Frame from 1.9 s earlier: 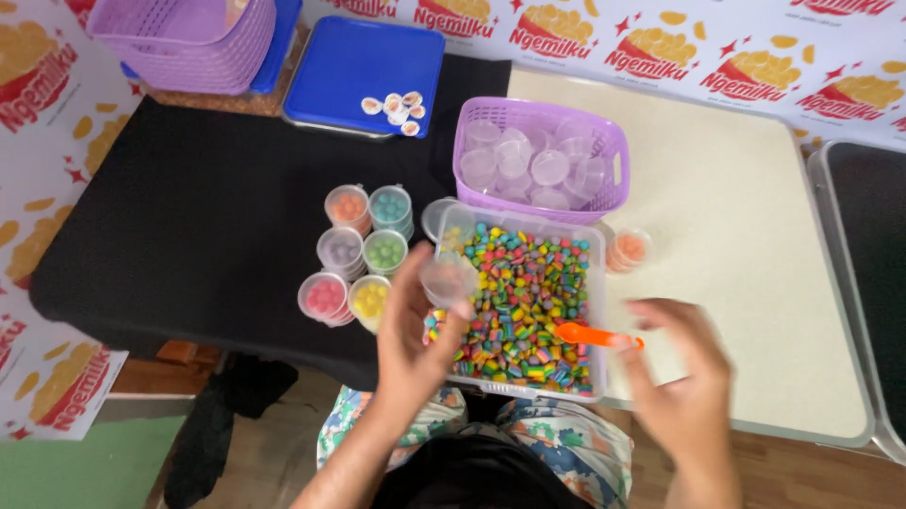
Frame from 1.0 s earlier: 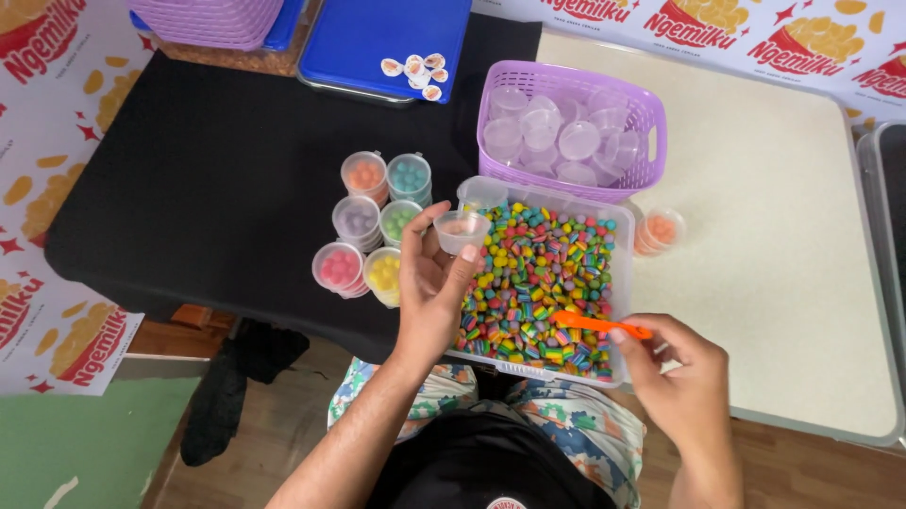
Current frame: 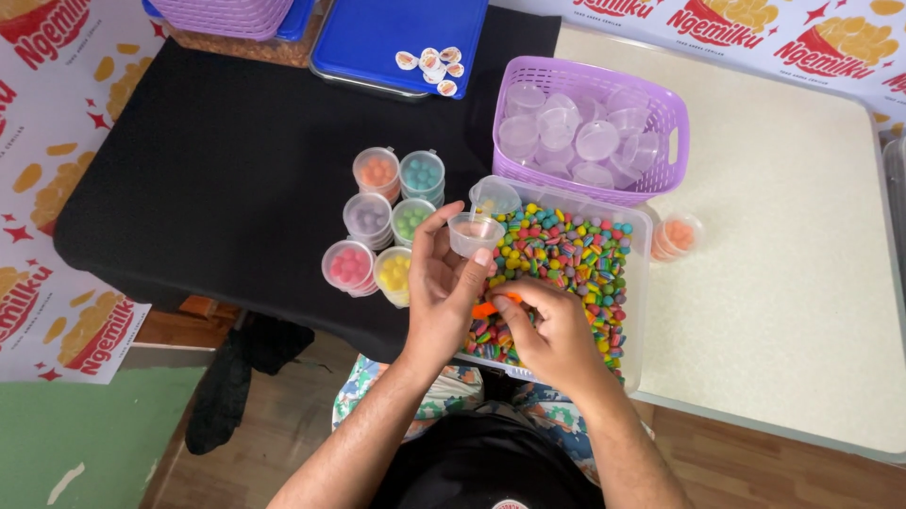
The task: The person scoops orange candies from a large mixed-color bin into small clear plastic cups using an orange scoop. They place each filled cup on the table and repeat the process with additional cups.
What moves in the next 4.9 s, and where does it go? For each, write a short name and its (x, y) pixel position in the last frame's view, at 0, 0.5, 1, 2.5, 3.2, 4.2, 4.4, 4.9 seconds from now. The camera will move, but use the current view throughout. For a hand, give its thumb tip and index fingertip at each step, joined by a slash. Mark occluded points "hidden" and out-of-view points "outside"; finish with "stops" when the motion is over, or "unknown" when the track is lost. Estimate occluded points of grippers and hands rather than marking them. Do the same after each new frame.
clear plastic cup with hinged lid: (476, 235) (477, 236) (476, 239) (527, 274) (502, 254) stops
orange plastic scoop: (494, 305) (499, 314) (490, 325) (575, 271) (508, 325) (496, 352) (502, 356) (531, 340)
left hand: (485, 254)/(456, 205) (486, 254)/(457, 205) (486, 256)/(459, 207) (539, 298)/(524, 237) (519, 282)/(491, 228) (523, 283)/(496, 229) (524, 283)/(497, 228) (524, 283)/(490, 219)
right hand: (499, 291)/(479, 292) (507, 299)/(488, 308) (496, 304)/(483, 324) (598, 260)/(575, 255) (530, 339)/(509, 334) (508, 351)/(499, 359) (513, 346)/(501, 356) (549, 316)/(529, 325)

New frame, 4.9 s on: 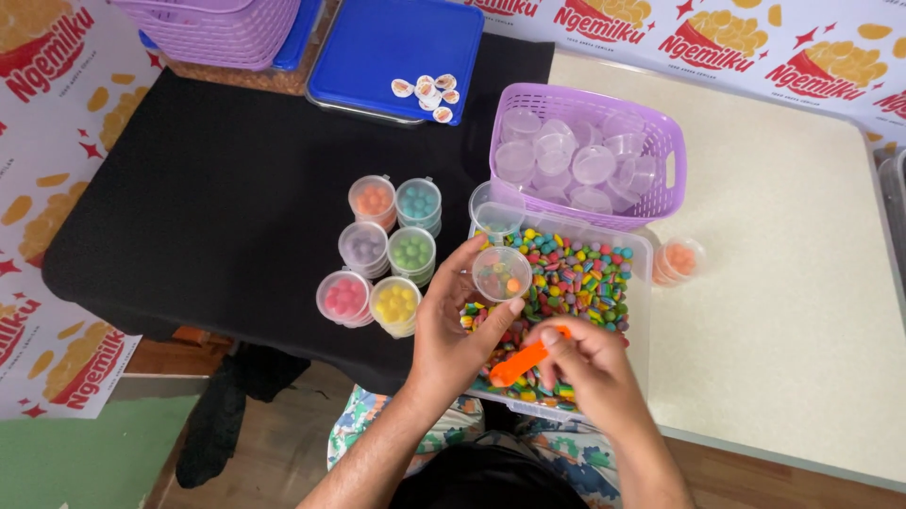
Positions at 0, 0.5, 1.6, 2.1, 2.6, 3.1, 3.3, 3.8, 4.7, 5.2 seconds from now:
clear plastic cup with hinged lid: (501, 274) (536, 303) (479, 269) (467, 266) (466, 265) (471, 265) (470, 268) (470, 268) (496, 274) (493, 274)
orange plastic scoop: (528, 358) (619, 309) (612, 301) (569, 308) (489, 331) (487, 341) (492, 334) (581, 317) (663, 334) (580, 320)
left hand: (519, 302)/(484, 240) (544, 331)/(534, 271) (498, 295)/(452, 233) (487, 290)/(441, 238) (484, 290)/(444, 241) (488, 291)/(448, 241) (489, 292)/(442, 238) (490, 294)/(443, 239) (510, 305)/(480, 249) (509, 301)/(474, 242)
right hand: (545, 334)/(525, 343) (652, 298)/(630, 290) (631, 301)/(616, 289) (584, 313)/(566, 299) (522, 346)/(494, 334) (516, 350)/(495, 343) (521, 340)/(498, 332) (606, 321)/(586, 307) (690, 337)/(672, 327) (601, 327)/(576, 312)

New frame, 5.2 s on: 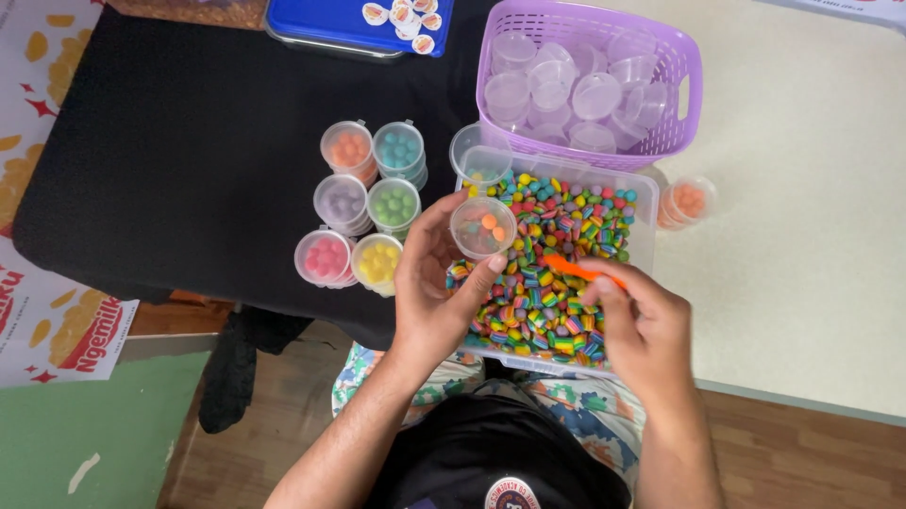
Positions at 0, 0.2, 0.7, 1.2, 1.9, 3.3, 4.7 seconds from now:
clear plastic cup with hinged lid: (483, 228) (481, 228) (480, 228) (483, 230) (486, 233) (489, 235) (531, 262)
orange plastic scoop: (582, 273) (534, 270) (560, 315) (550, 250) (534, 253) (555, 263) (598, 250)
left hand: (501, 257)/(460, 192) (500, 257)/(459, 192) (501, 261)/(457, 194) (506, 262)/(462, 196) (509, 264)/(467, 197) (511, 267)/(469, 200) (533, 290)/(528, 230)
right hand: (604, 279)/(577, 265) (572, 292)/(537, 276) (606, 339)/(567, 318) (575, 258)/(551, 244) (551, 247)/(534, 246) (580, 241)/(555, 251) (642, 235)/(615, 231)

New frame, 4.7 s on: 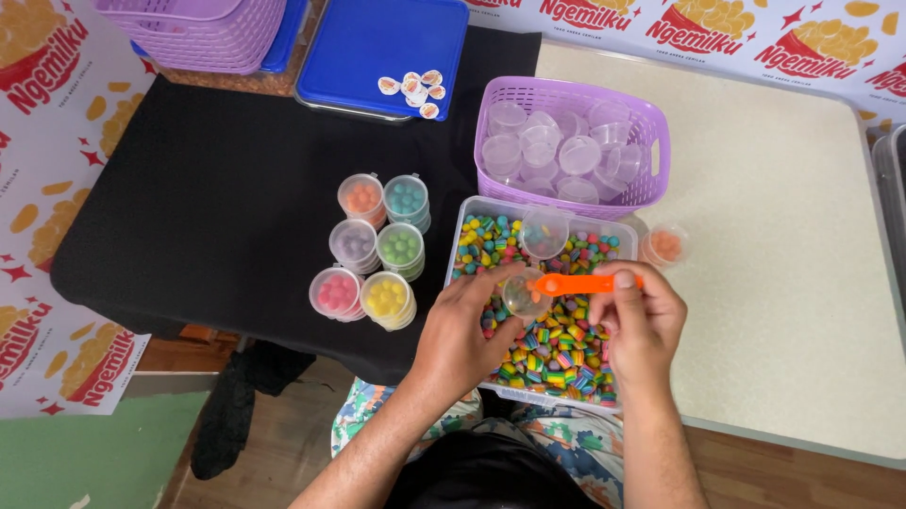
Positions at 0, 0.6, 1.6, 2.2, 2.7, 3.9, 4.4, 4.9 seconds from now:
clear plastic cup with hinged lid: (524, 294) (498, 271) (457, 258) (451, 257) (449, 256) (451, 255) (447, 256) (462, 289)
orange plastic scoop: (585, 284) (605, 269) (529, 290) (499, 298) (491, 291) (495, 320) (498, 302) (525, 373)
left hand: (526, 321)/(520, 265) (505, 299)/(481, 245) (470, 283)/(434, 230) (468, 282)/(426, 228) (467, 280)/(425, 228) (468, 277)/(427, 225) (465, 279)/(420, 228) (472, 317)/(447, 261)
right hand: (623, 271)/(600, 268) (640, 268)/(615, 259) (549, 292)/(523, 286) (523, 290)/(493, 293) (517, 290)/(491, 293) (513, 312)/(487, 322) (510, 292)/(488, 302) (544, 379)/(523, 376)

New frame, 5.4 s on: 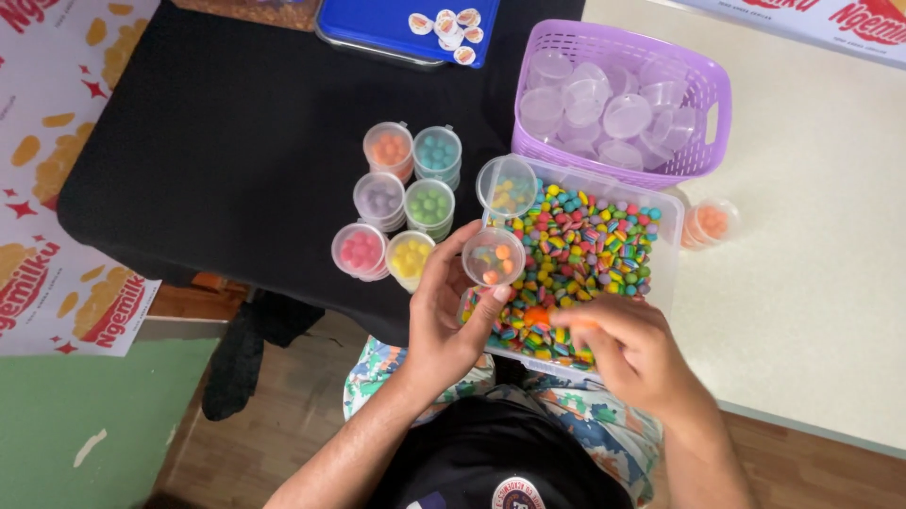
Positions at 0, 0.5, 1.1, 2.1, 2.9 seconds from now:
clear plastic cup with hinged lid: (493, 257) (499, 259) (502, 257) (515, 262) (513, 266)
orange plastic scoop: (551, 320) (533, 336) (543, 339) (589, 332) (579, 304)
left hand: (507, 287)/(475, 220) (507, 291)/(482, 230) (511, 289)/(485, 227) (521, 290)/(500, 235) (520, 292)/(496, 238)
right hand: (583, 318)/(552, 316) (570, 337)/(529, 340) (553, 343)/(535, 338) (607, 335)/(589, 330) (603, 309)/(580, 309)

